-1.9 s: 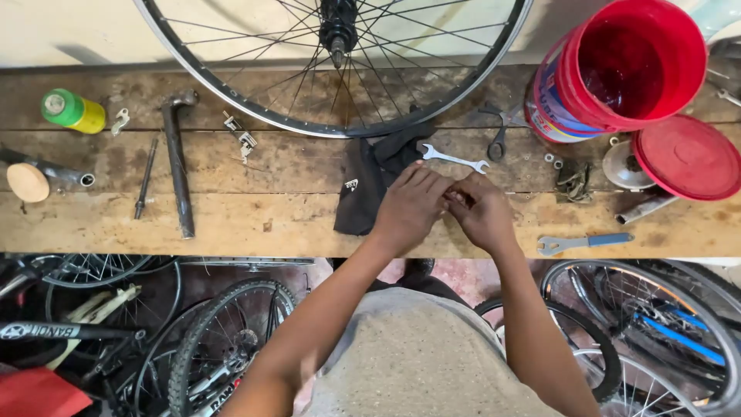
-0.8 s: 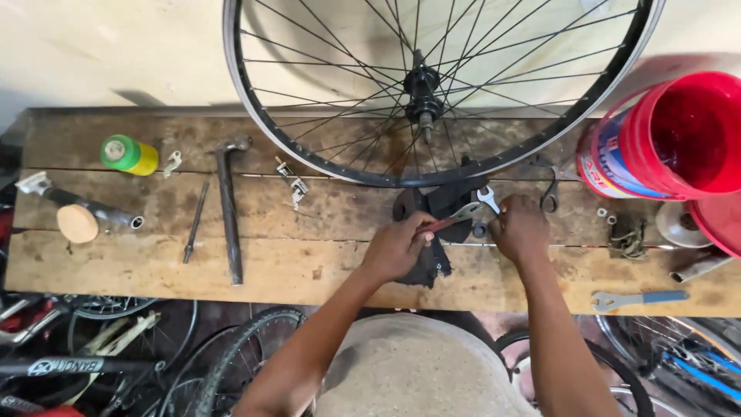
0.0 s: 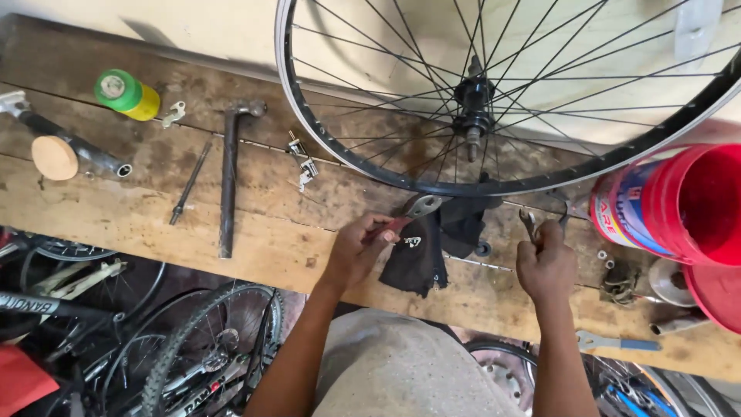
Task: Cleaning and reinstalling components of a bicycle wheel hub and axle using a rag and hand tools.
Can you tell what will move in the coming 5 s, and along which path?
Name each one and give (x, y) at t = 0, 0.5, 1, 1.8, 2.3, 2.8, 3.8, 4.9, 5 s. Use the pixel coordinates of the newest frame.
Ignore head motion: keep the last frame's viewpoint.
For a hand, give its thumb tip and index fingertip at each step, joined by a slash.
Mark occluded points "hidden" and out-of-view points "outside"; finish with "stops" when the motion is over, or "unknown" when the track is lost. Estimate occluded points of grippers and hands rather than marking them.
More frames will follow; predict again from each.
red-handled cone wrench: (408, 217) (400, 187) (373, 191) (383, 178) (381, 174) (394, 152) (400, 141) (442, 115) (443, 114)
silver double open-ended spanner: (533, 229) (477, 183) (476, 155) (476, 145) (459, 164) (481, 168) (472, 205) (462, 223) (463, 223)
left hand: (391, 232)/(395, 223) (384, 202)/(387, 191) (358, 207)/(363, 200) (365, 195)/(369, 186) (358, 190)/(362, 182) (376, 162)/(381, 152) (376, 151)/(370, 141) (411, 110)/(410, 107) (412, 107)/(414, 103)
right hand: (528, 246)/(538, 241) (470, 173)/(475, 174) (467, 154)/(454, 164) (470, 143)/(469, 162) (484, 128)/(455, 154) (488, 173)/(461, 178) (467, 208)/(460, 212) (450, 224)/(447, 223) (450, 224)/(447, 223)

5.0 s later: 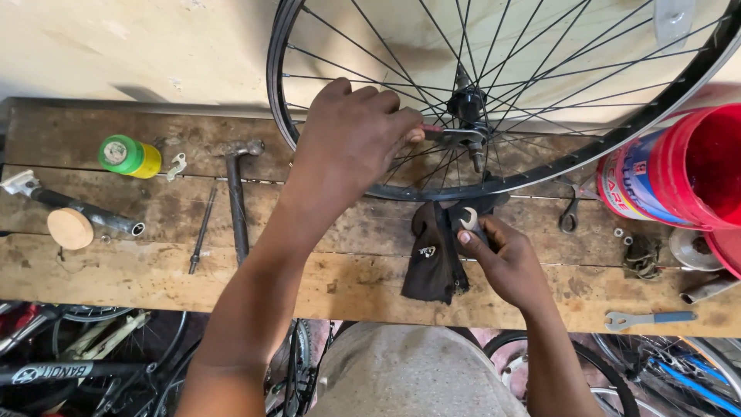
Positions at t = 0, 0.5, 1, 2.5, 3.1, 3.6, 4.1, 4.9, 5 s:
red-handled cone wrench: (441, 134) (448, 136) (457, 137) (459, 139) (460, 136) (457, 140) (441, 141) (425, 146) (432, 149)
silver double open-ended spanner: (478, 232) (511, 179) (495, 172) (567, 142) (512, 157) (513, 160) (486, 183) (516, 177) (509, 175)
left hand: (410, 133)/(411, 128) (421, 136)/(420, 127) (438, 137)/(433, 125) (446, 137)/(436, 131) (453, 134)/(439, 127) (453, 139)/(438, 128) (431, 143)/(409, 136) (409, 146)/(404, 147) (417, 151)/(410, 149)
right hand: (465, 233)/(461, 232) (479, 176)/(481, 177) (482, 165)/(485, 181) (518, 152)/(524, 150) (508, 161)/(506, 170) (493, 170)/(510, 161) (475, 171)/(489, 169) (504, 145)/(473, 174) (485, 151)/(470, 178)

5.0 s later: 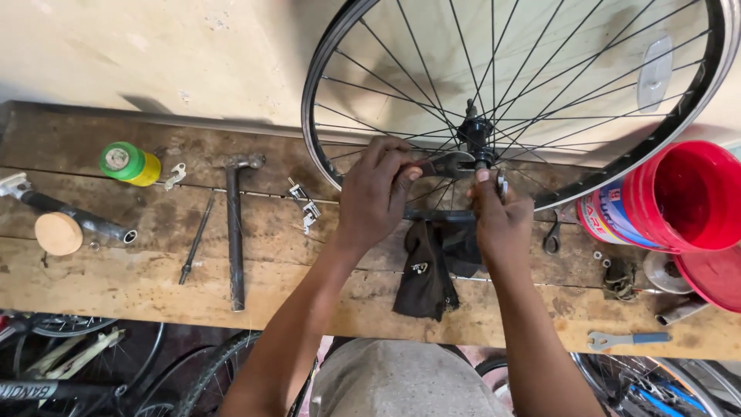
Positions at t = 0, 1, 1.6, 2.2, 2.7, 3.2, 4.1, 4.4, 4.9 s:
red-handled cone wrench: (433, 166) (434, 164) (436, 167) (444, 229) (456, 197) (459, 197) (459, 193) stops
silver double open-ended spanner: (501, 193) (487, 213) (496, 195) (500, 197) (506, 197) (503, 207) (485, 202) (490, 217) (488, 215)
left hand: (420, 167)/(412, 166) (424, 165)/(415, 168) (424, 171)/(416, 170) (448, 206)/(435, 183) (447, 200)/(449, 180) (453, 194)/(454, 169) (454, 187)/(449, 177) (454, 190)/(452, 174) (455, 192)/(453, 167)
right hand: (480, 171)/(466, 195) (493, 173)/(478, 196) (481, 173)/(470, 196) (477, 180)/(462, 201) (478, 172)/(460, 196) (487, 174)/(471, 201) (477, 181)/(476, 205) (496, 177)/(473, 197) (492, 176)/(473, 200)

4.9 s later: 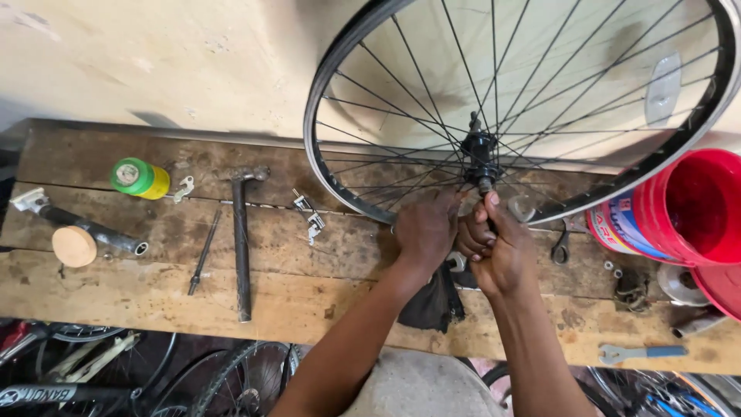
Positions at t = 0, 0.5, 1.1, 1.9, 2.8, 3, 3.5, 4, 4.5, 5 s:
red-handled cone wrench: (465, 203) (464, 206) (406, 239) (442, 194) (458, 176) (463, 176) (457, 171) (451, 174) stops
silver double open-ended spanner: (491, 234) (506, 229) (493, 230) (487, 228) (487, 222) (485, 222) (482, 245) (532, 204) (558, 188) (551, 176)
left hand: (459, 205)/(458, 179) (457, 202)/(456, 187) (392, 254)/(390, 243) (420, 199)/(432, 183) (423, 178)/(433, 177) (445, 172)/(449, 168) (451, 175)/(435, 161) (457, 185)/(422, 170) stops
right hand: (494, 194)/(475, 219) (497, 196)/(474, 220) (469, 215)/(488, 213) (471, 211)/(482, 222) (480, 204)/(485, 217) (477, 204)/(485, 216) (458, 243)/(473, 241) (527, 213)/(526, 202) (510, 198)/(512, 197) (519, 199)/(512, 199)

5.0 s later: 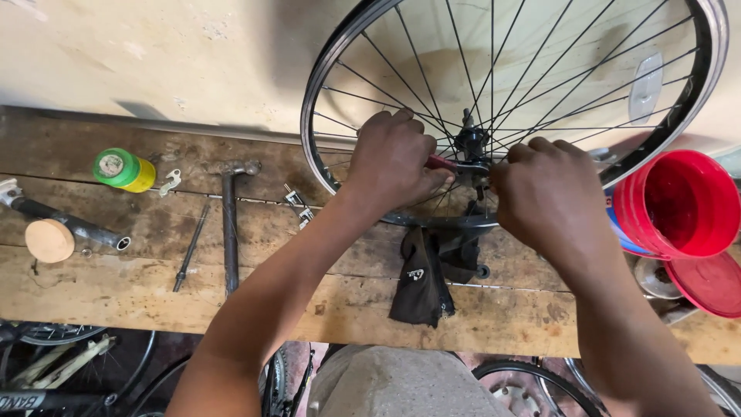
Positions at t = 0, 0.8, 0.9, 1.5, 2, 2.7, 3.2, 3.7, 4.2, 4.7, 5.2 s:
silver double open-ended spanner: (544, 167) (539, 165) (538, 163) (541, 166) (539, 164) (538, 162) (537, 167) (543, 168) (548, 171) (546, 176) (528, 183)
left hand: (454, 178)/(416, 164) (449, 173)/(417, 162) (449, 172)/(417, 163) (447, 176)/(416, 160) (448, 175)/(418, 163) (451, 174)/(419, 159) (452, 177)/(417, 157) (449, 177)/(416, 146) (452, 171)/(426, 144) (459, 178)/(418, 155) (459, 180)/(421, 149)
right hand: (514, 189)/(506, 190) (513, 185)/(512, 188) (516, 178)/(515, 188) (504, 180)/(512, 187) (500, 175)/(506, 181) (486, 180)/(508, 177) (491, 188)/(509, 175) (487, 172)/(522, 175) (497, 169)/(526, 180) (492, 189)/(521, 183) (539, 202)/(549, 216)

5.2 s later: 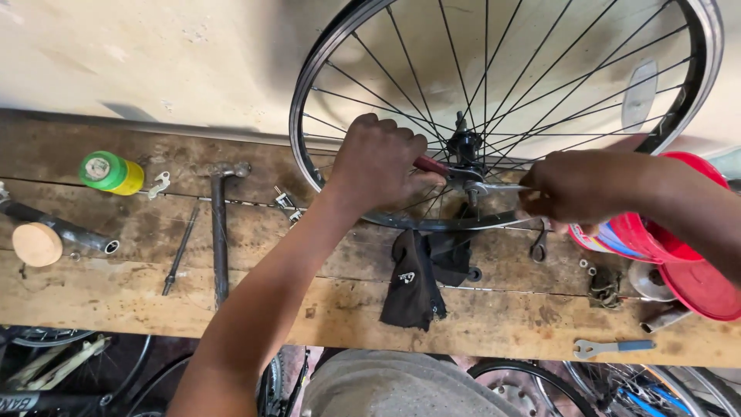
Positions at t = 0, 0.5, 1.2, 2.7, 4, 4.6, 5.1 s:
left hand: (445, 184)/(408, 152) (440, 180)/(410, 150) (443, 175)/(415, 145) (438, 178)/(414, 144) (450, 175)/(425, 139) (442, 174)/(399, 143) (437, 177)/(371, 176)
right hand: (526, 207)/(537, 221) (513, 198)/(538, 213) (512, 198)/(533, 208) (515, 207)/(511, 159) (518, 205)/(499, 186) (513, 202)/(495, 187) (530, 200)/(498, 185)

